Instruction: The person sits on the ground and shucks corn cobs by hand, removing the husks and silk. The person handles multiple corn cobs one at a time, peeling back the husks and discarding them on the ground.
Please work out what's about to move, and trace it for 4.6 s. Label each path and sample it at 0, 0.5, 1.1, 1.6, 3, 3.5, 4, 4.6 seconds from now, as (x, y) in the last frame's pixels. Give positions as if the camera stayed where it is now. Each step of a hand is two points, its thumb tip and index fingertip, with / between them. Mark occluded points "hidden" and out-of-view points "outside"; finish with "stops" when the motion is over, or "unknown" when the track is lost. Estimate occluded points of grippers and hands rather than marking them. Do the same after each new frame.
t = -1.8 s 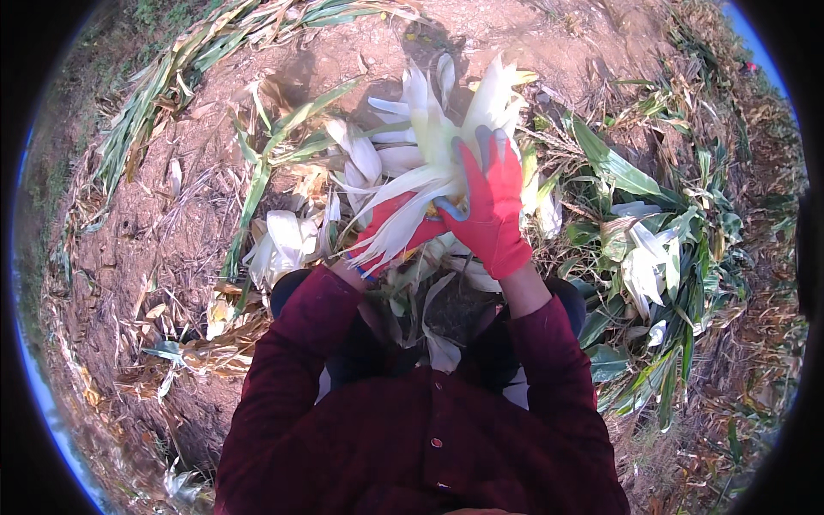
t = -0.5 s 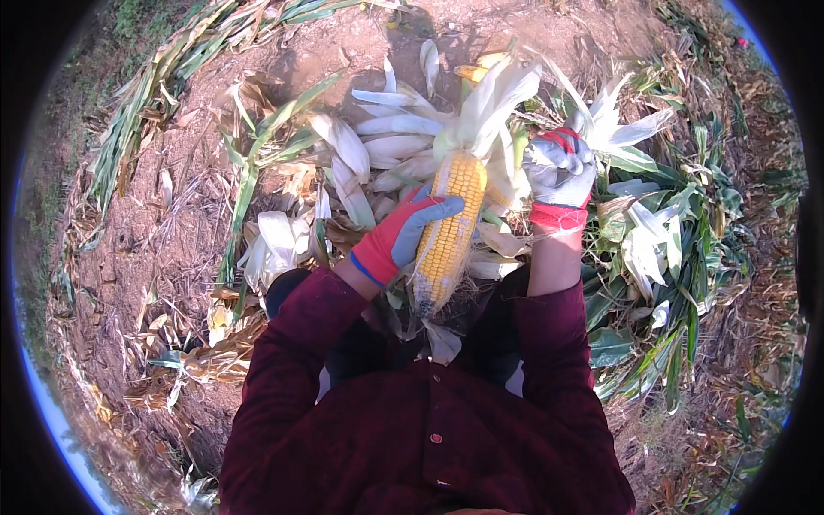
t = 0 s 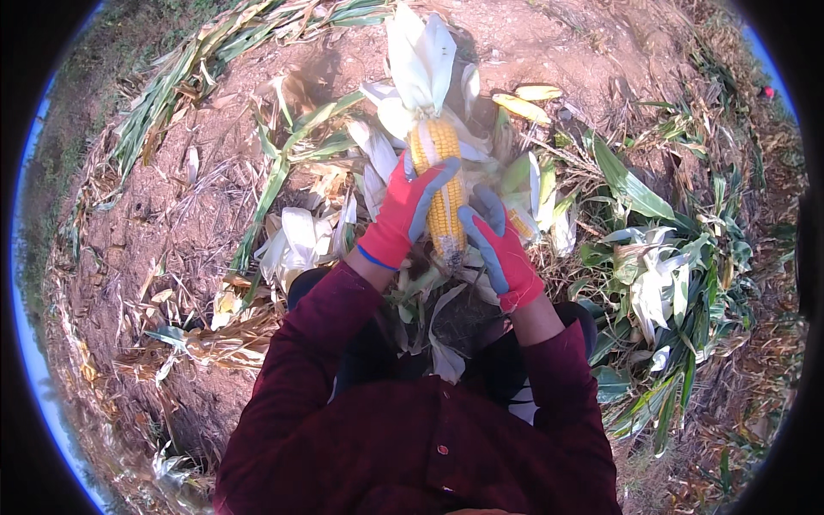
yellow corn cob with pale husk: (440, 187) (429, 211) (445, 264) (462, 302) (435, 231) (437, 229) (437, 238) (439, 254)
pale green husk leaf: hidden hidden (451, 169) (504, 193) (616, 324) stops
left hand: (450, 163)/(446, 148) (408, 141)/(445, 137) (476, 215)/(482, 196) (502, 263)/(509, 270) (417, 161)/(451, 167) (411, 149)/(444, 162) (430, 179)/(461, 178) (445, 210)/(476, 190)
right hand: (472, 215)/(483, 186) (445, 267)/(416, 248) (480, 216)/(518, 163) (539, 188)/(537, 182) (437, 265)/(421, 241) (442, 234)/(430, 234) (475, 202)/(463, 185) (594, 179)/(547, 149)

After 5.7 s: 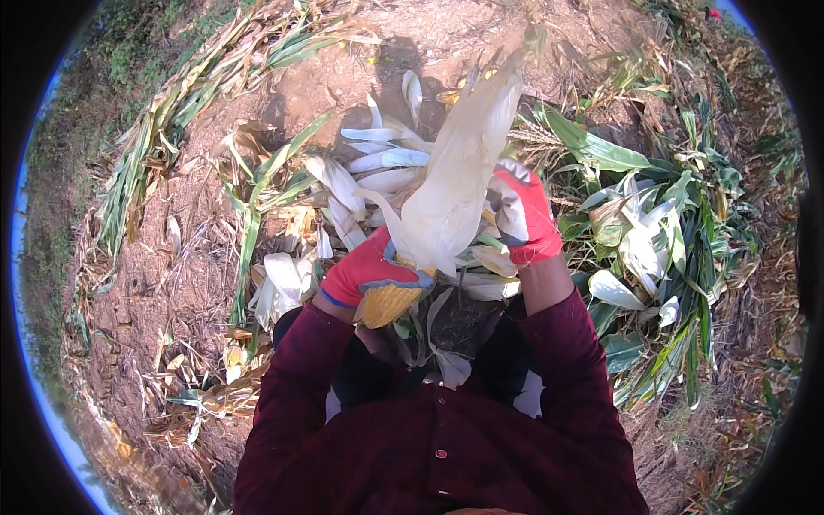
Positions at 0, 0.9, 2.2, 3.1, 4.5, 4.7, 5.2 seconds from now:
yellow corn cob with pale husk: (393, 290) (413, 284) (405, 251) (536, 168) (518, 173) (476, 191) (397, 247)
left hand: (415, 278)/(427, 232) (414, 262)/(427, 231) (400, 193)/(399, 181) (298, 270)/(288, 267) (255, 218)/(257, 214) (315, 196)/(327, 182) (382, 212)/(396, 196)
right hand: (493, 173)/(480, 162) (447, 180)/(428, 189) (494, 175)/(486, 155) (559, 151)/(541, 136) (541, 150)/(519, 135) (486, 170)/(460, 161) (397, 249)/(396, 237)

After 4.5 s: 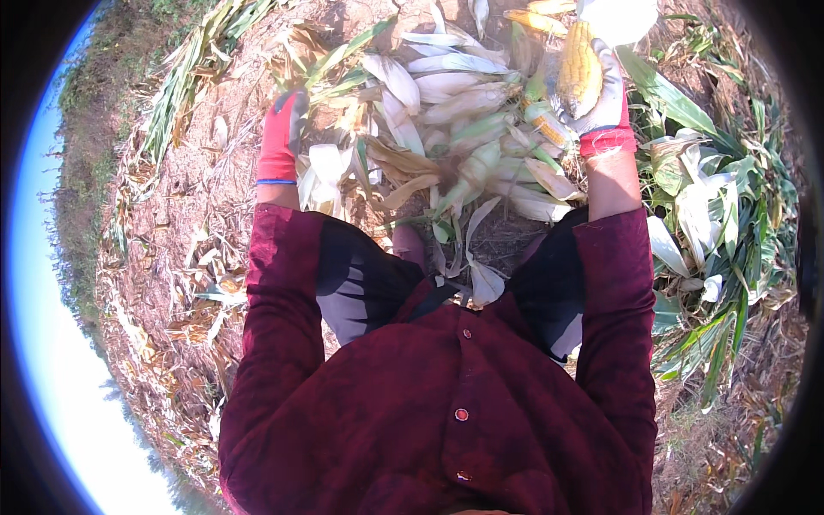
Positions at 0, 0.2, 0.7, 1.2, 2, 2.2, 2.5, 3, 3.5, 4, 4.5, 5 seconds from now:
yellow corn cob with pale husk: (579, 70) (533, 72) (443, 117) (421, 99) (429, 107) (431, 118) (438, 124) (443, 124) (439, 121) (433, 125) (449, 140) (458, 157)
left hand: (300, 94)/(303, 94) (362, 60)/(377, 55) (430, 75)/(448, 69) (439, 89)/(424, 58) (430, 81)/(442, 63) (419, 67)/(448, 71) (430, 71)/(460, 81) (435, 66)/(461, 77) (427, 54)/(466, 63) (429, 74)/(457, 78) (453, 80)/(481, 85) (476, 107)/(501, 123)
right hand: (603, 48)/(582, 34) (544, 49)/(518, 43) (443, 115)/(445, 111) (518, 47)/(512, 44) (511, 40)/(515, 15) (488, 47)/(508, 3) (492, 46)/(504, 18) (485, 45)/(494, 22) (459, 74)/(457, 54) (432, 76)/(447, 47) (457, 80)/(454, 52) (532, 29)/(513, 40)

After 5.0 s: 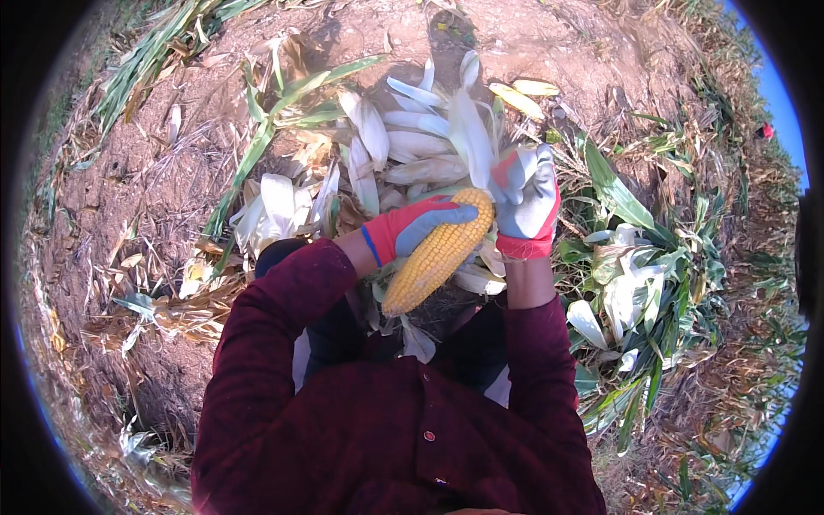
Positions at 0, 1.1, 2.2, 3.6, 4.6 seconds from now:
yellow corn cob with pale husk: (439, 251) (466, 226) (431, 152) (445, 173) (453, 229)
left hand: (471, 211)/(483, 223) (478, 246)/(478, 197) (437, 183)/(416, 115) (447, 200)/(433, 136) (471, 244)/(477, 204)
right hand: (551, 157)/(532, 163) (529, 145)/(516, 146) (663, 245)/(661, 232) (524, 149)/(533, 141) (574, 166)/(551, 179)

